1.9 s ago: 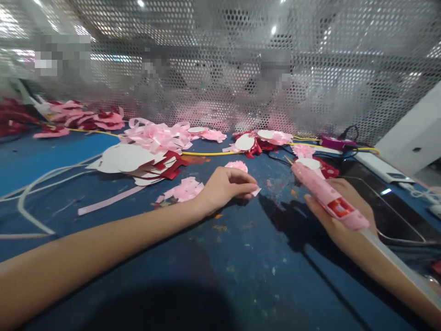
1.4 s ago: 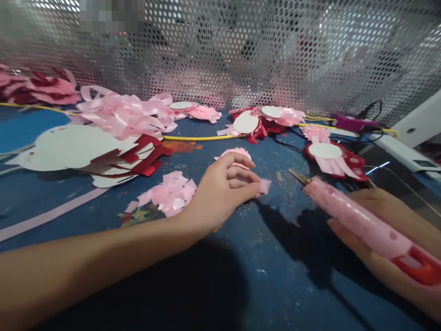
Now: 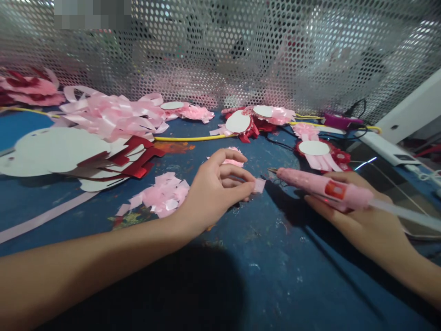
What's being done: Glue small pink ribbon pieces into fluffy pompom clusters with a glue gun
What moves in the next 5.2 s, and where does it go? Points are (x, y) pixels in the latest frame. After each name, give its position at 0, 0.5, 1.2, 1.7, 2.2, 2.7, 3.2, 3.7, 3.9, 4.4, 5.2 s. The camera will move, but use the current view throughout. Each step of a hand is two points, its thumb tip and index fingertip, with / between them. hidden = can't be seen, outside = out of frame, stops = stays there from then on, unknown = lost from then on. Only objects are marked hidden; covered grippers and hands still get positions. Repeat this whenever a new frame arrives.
pink glue gun: (329, 191) (330, 180) stops
small pink ribbon piece: (259, 186) (257, 185) (263, 205) (266, 207) (269, 207) (272, 213) (276, 215) (274, 214) (275, 217) (269, 228) (271, 227)
left hand: (258, 185)/(244, 165) (259, 186)/(241, 164) (267, 207)/(247, 173) (272, 209)/(251, 176) (267, 211)/(256, 182) (270, 216)/(275, 217) (269, 216)/(280, 221) (268, 217)/(271, 209) (264, 218)/(260, 198) (254, 225)/(266, 225) (253, 237)/(265, 244)
right hand: (311, 198)/(318, 189) (348, 220)/(364, 216) (278, 210)/(271, 219) (278, 211)/(271, 217) (280, 214)/(293, 208) (284, 217)/(296, 210) (284, 222)/(298, 216) (284, 223)/(298, 218) (282, 224)/(296, 220) (277, 226)/(282, 229) (276, 233)/(282, 247)

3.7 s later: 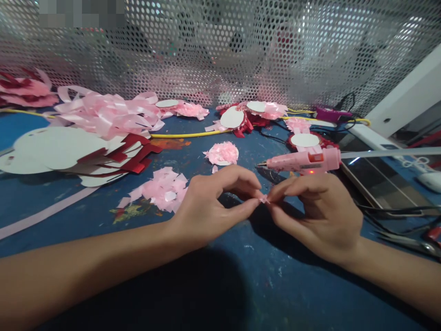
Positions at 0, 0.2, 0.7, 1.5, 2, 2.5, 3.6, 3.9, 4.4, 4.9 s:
small pink ribbon piece: (263, 199) (263, 201) (260, 212) (261, 211) (261, 210) (249, 185) hidden hidden hidden hidden
left hand: (257, 202)/(259, 193) (254, 203)/(250, 184) (246, 211)/(256, 208) (245, 222)/(255, 226) (250, 212)/(254, 214) (252, 200)/(255, 179) (218, 146)/(222, 155) (214, 144)/(224, 141) (160, 173)/(174, 165) unknown
right hand: (273, 207)/(283, 200) (271, 208)/(281, 201) (267, 211)/(271, 212) (266, 216)/(271, 228) (267, 208)/(282, 227) (266, 205)/(282, 217) (262, 213)/(281, 227) (262, 213)/(282, 229) (261, 220)/(283, 235) (261, 221)/(282, 234)

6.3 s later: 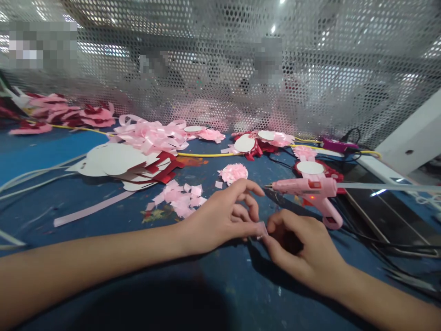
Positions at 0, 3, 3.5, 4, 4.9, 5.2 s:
small pink ribbon piece: (261, 230) (247, 199) (247, 196) (250, 202) (256, 216) (256, 217)
left hand: (268, 233)/(263, 201) (248, 197)/(239, 176) (249, 195)/(238, 176) (251, 201)/(241, 180) (256, 215)/(251, 192) (255, 214)/(251, 193)

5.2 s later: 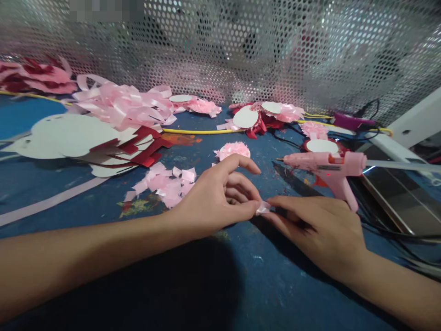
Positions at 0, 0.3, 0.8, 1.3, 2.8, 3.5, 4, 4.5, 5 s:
small pink ribbon piece: (263, 209) (262, 210) (267, 207) (270, 206) (268, 214) (267, 219) (269, 212) (265, 217) (266, 211)
left hand: (264, 206)/(258, 179) (264, 207)/(258, 179) (258, 206)/(268, 207) (263, 207)/(267, 212) (260, 213)/(267, 206) (257, 219)/(271, 220) (259, 213)/(270, 190) (254, 215)/(274, 198) (256, 215)/(274, 196)
right hand: (266, 211)/(268, 206) (268, 211)/(267, 211) (276, 209)/(272, 210) (278, 211)/(271, 212) (275, 218)/(272, 220) (275, 226)/(274, 231) (275, 216)/(272, 216) (270, 220)/(271, 223) (273, 217)/(273, 218)

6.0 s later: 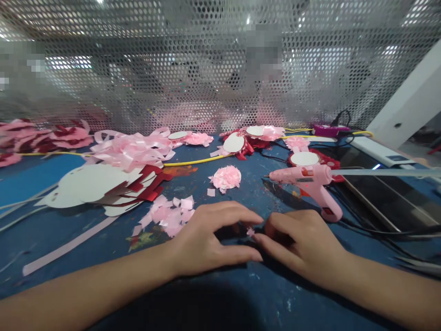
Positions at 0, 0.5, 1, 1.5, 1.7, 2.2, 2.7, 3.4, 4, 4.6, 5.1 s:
small pink ribbon piece: (251, 233) (233, 199) hidden hidden hidden hidden hidden hidden hidden hidden hidden
left hand: (260, 252)/(263, 228) (235, 191)/(237, 192) (221, 174)/(223, 163) (218, 174)/(216, 155) (219, 174)/(215, 155) (216, 174)/(215, 154) (216, 175)/(211, 152) (216, 174)/(209, 149) (218, 178)/(222, 166) (216, 186)/(208, 194) (213, 178)/(208, 185)
right hand: (258, 237)/(272, 245) (255, 239)/(278, 249) stops

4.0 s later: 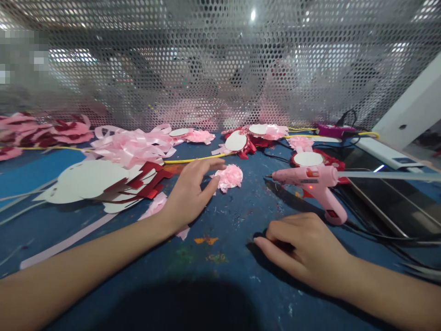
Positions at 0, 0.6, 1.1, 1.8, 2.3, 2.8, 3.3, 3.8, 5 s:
small pink ribbon piece: (213, 191) (213, 190) (212, 185) (257, 254) (271, 221) (264, 239) (255, 237) (247, 220) (251, 224)
left hand: (220, 177)/(224, 164) (218, 185)/(210, 192) (215, 176)/(210, 183) (265, 243)/(260, 251) (218, 175)/(229, 213) (262, 239)/(254, 226) (260, 231)/(248, 218) (253, 216)/(238, 202) (253, 227)/(250, 233)
right hand: (259, 241)/(282, 254) (259, 239)/(282, 253) (260, 240)/(281, 254) (263, 257)/(264, 262) (262, 236)/(282, 246) (259, 254)/(274, 261) (257, 249)/(266, 257) (262, 242)/(268, 240) (269, 247)/(245, 233)

